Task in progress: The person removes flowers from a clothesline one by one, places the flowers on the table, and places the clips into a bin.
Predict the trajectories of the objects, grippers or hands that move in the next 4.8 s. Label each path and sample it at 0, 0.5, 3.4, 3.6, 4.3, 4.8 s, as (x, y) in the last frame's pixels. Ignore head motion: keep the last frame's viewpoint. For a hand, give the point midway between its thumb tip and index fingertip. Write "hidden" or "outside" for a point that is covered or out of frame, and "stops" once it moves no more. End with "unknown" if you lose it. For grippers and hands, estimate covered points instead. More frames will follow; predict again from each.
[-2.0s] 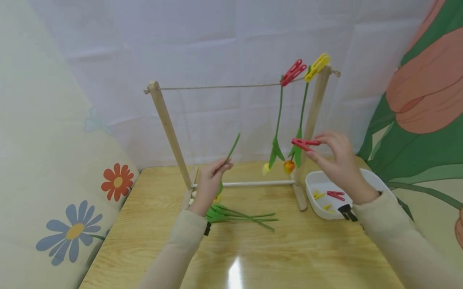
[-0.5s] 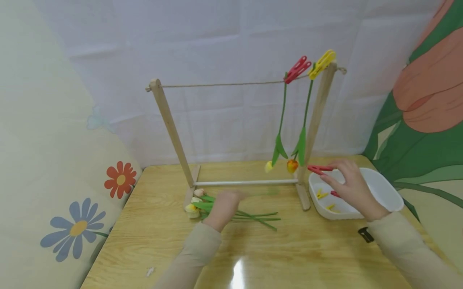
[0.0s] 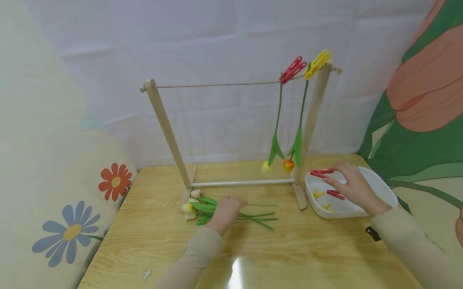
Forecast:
yellow tulip: (226, 206) (224, 210) (218, 222) stops
red clothespin: (321, 173) (325, 179) hidden (337, 207) stops
left hand: (243, 207) (244, 214) (246, 221) (245, 215) (242, 198) (247, 183)

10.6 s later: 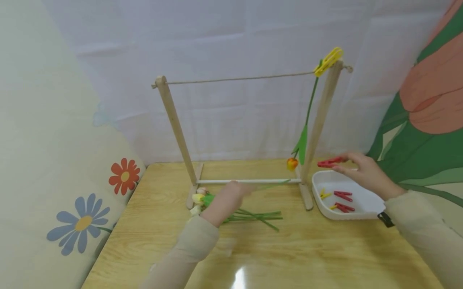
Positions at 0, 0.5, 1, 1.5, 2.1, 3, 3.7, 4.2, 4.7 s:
yellow tulip: (237, 193) (236, 202) (237, 206) (238, 208) (234, 206) (233, 203) (223, 204) stops
red clothespin: (331, 162) (334, 170) (337, 173) (338, 175) (338, 178) hidden (337, 187) stops
left hand: (249, 192) (249, 202) (250, 209) (251, 214) (253, 218) (251, 220) (248, 217) (243, 212) (245, 207)
right hand: (340, 165) (342, 172) (344, 175) (343, 179) (343, 184) unknown

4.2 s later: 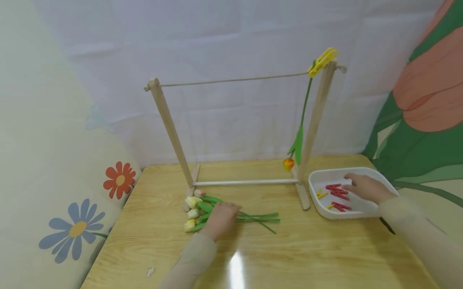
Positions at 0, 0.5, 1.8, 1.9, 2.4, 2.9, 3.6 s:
left hand: (241, 213) (242, 208) (249, 204) (250, 203) (261, 193) (268, 184) unknown
right hand: (349, 185) (349, 180) (346, 170) (346, 169) (345, 154) (343, 142) unknown

